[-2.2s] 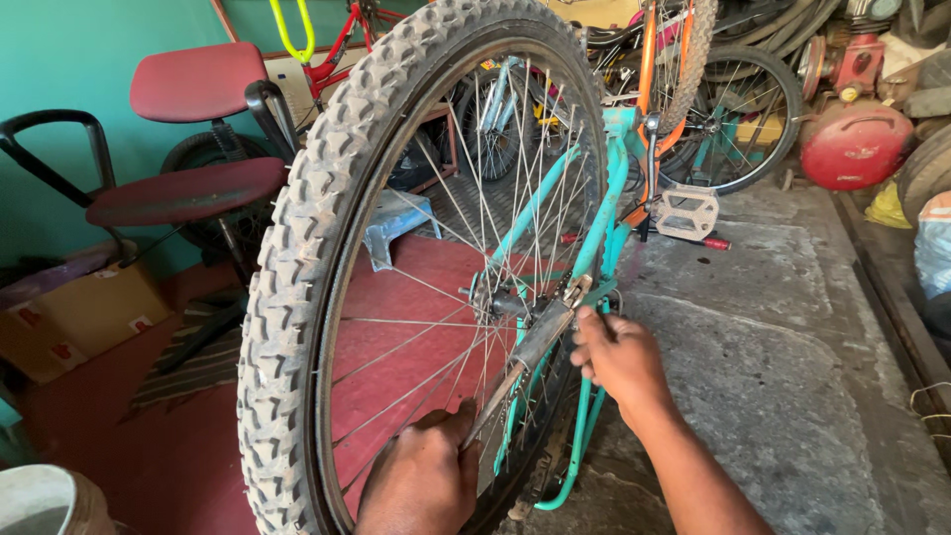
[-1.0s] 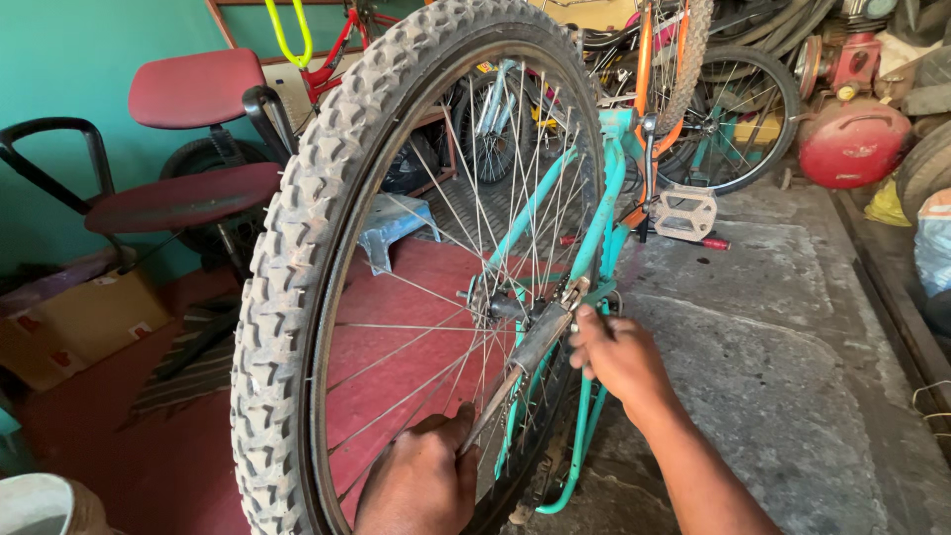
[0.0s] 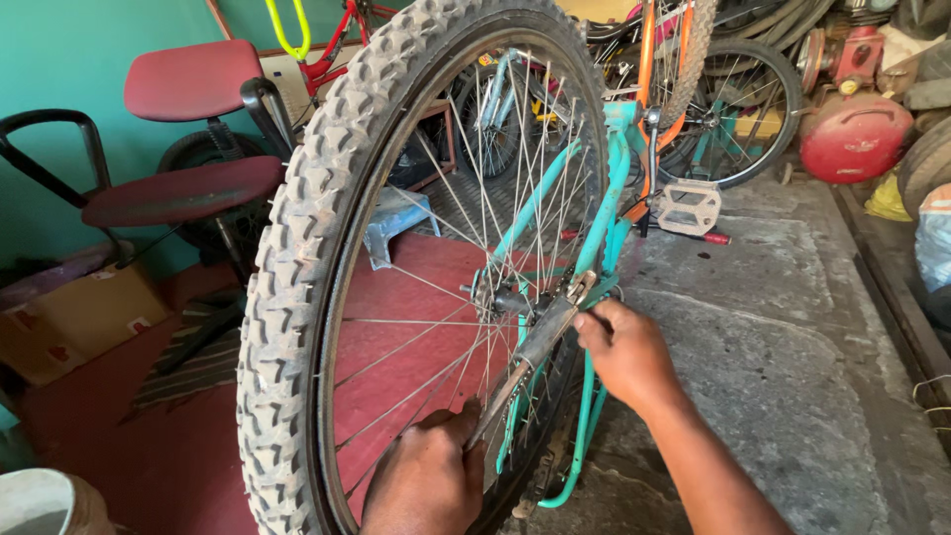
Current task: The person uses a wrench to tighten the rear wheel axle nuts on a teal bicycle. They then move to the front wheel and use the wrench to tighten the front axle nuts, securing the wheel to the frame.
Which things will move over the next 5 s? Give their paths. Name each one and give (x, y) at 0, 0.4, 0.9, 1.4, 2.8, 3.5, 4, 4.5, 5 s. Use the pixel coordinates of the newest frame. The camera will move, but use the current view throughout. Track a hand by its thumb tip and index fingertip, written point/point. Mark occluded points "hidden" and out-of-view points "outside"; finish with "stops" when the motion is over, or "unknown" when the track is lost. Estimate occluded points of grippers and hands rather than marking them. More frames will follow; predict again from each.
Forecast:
left hand: (476, 452)/(478, 398) (474, 451)/(476, 396) (472, 449)/(474, 395) (473, 449)/(476, 396) (471, 448)/(476, 398) (471, 448)/(475, 396) (469, 450)/(475, 396) (472, 441)/(466, 392) (480, 438)/(442, 379)
right hand: (579, 321)/(582, 323) (589, 300)/(582, 335) (585, 309)/(580, 335) (572, 325)/(585, 312) (576, 313)/(577, 323) (569, 321)/(580, 318) (576, 304)/(573, 344) (598, 302)/(579, 346) (569, 317)/(576, 329)

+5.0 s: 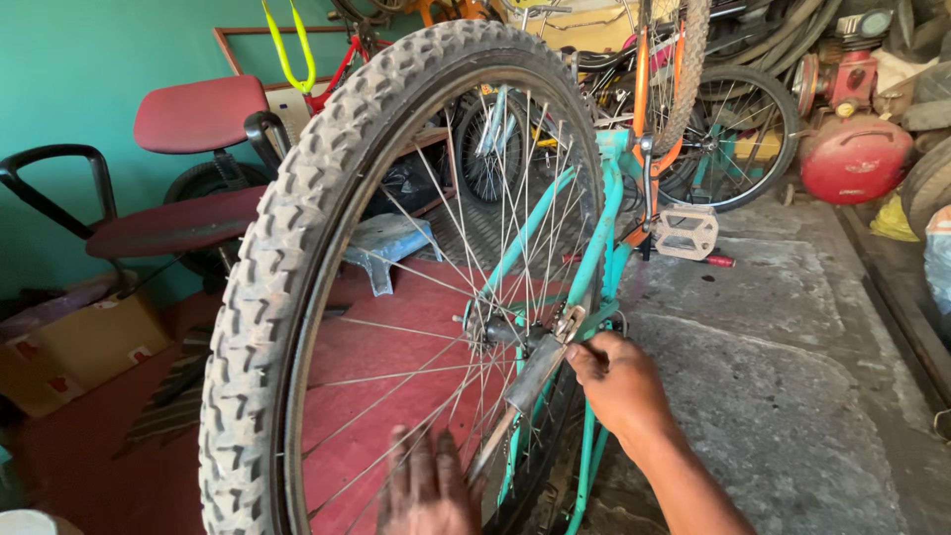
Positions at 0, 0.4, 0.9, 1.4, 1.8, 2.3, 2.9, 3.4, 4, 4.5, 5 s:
silver ring wrench: hidden hidden hidden hidden hidden hidden hidden (606, 433) (579, 457) (621, 320) (550, 456)
left hand: (482, 479)/(441, 417) (471, 479)/(436, 422) (464, 491)/(435, 426) (463, 490)/(436, 426) (464, 486)/(435, 429) (463, 490)/(438, 427) (468, 496)/(440, 428) (464, 485)/(441, 425) (464, 484)/(445, 421) (462, 490)/(445, 422) (455, 485)/(445, 420)
right hand: (572, 350)/(579, 363) (572, 336)/(569, 369) (568, 351)/(575, 352) (556, 349)/(573, 349) (566, 340)/(565, 360) (600, 413)/(595, 435) outside (608, 395)/(589, 388) (582, 402)/(565, 397) (624, 321)/(621, 295) (572, 439)/(548, 434)

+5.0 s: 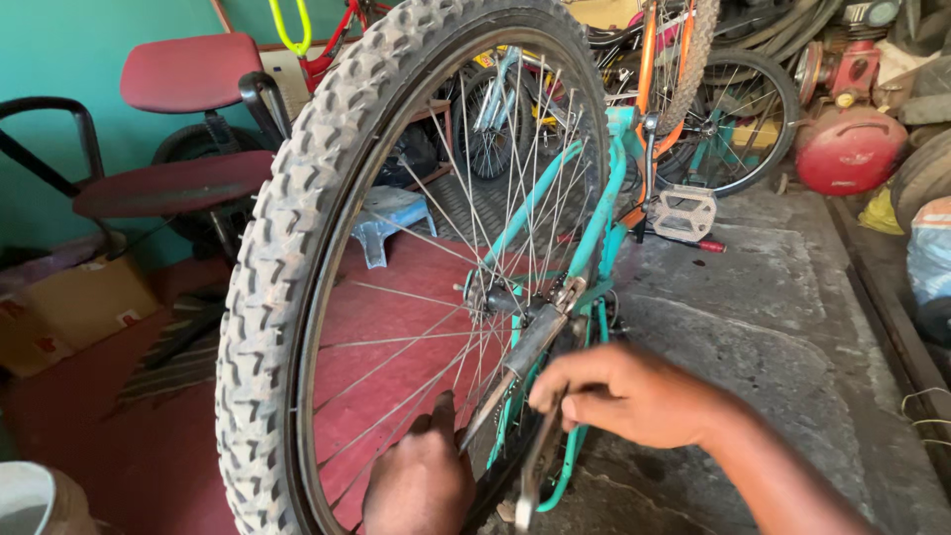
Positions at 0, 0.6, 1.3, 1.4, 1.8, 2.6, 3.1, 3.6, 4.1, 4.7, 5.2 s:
silver ring wrench: (547, 424) (619, 287) (579, 365) (603, 337) (598, 271) (591, 362) (545, 371) (584, 356) (540, 358) (608, 332) (554, 419)
right hand: (569, 408)/(545, 403) (630, 296)/(626, 293) (601, 333)/(572, 356) (600, 321)/(589, 318) (572, 302)/(570, 292) (593, 371)/(579, 354) (556, 371)/(550, 363) (594, 369)/(575, 351) (568, 362)/(560, 349) (617, 320)/(599, 326) (568, 393)/(551, 384)

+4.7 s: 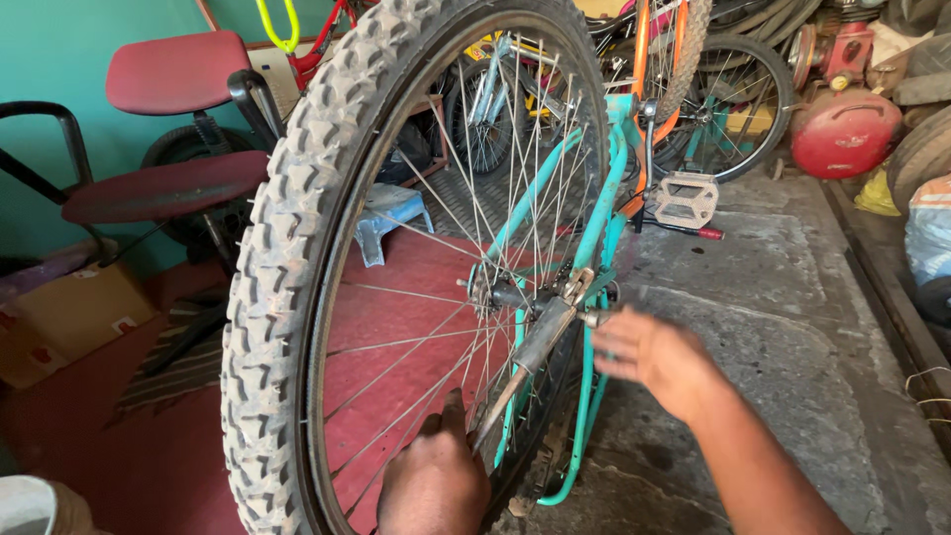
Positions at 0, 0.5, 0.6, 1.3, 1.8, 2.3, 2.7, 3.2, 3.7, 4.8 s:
silver ring wrench: (612, 324) (563, 416) (563, 424) (605, 423) hidden hidden hidden hidden hidden hidden
small steel axle nut: (591, 318) (590, 317) (590, 317) (588, 313) (588, 313) (587, 313) (586, 312) (586, 310) (587, 314) (595, 342)
right hand: (621, 312)/(603, 318) (576, 389)/(559, 380) (575, 414)/(559, 408) (595, 372)/(599, 385) (613, 314)/(597, 347) (578, 316)/(586, 313) (581, 319)/(585, 306) (587, 305)/(587, 312) (590, 307)/(591, 301) (580, 315)/(582, 305)

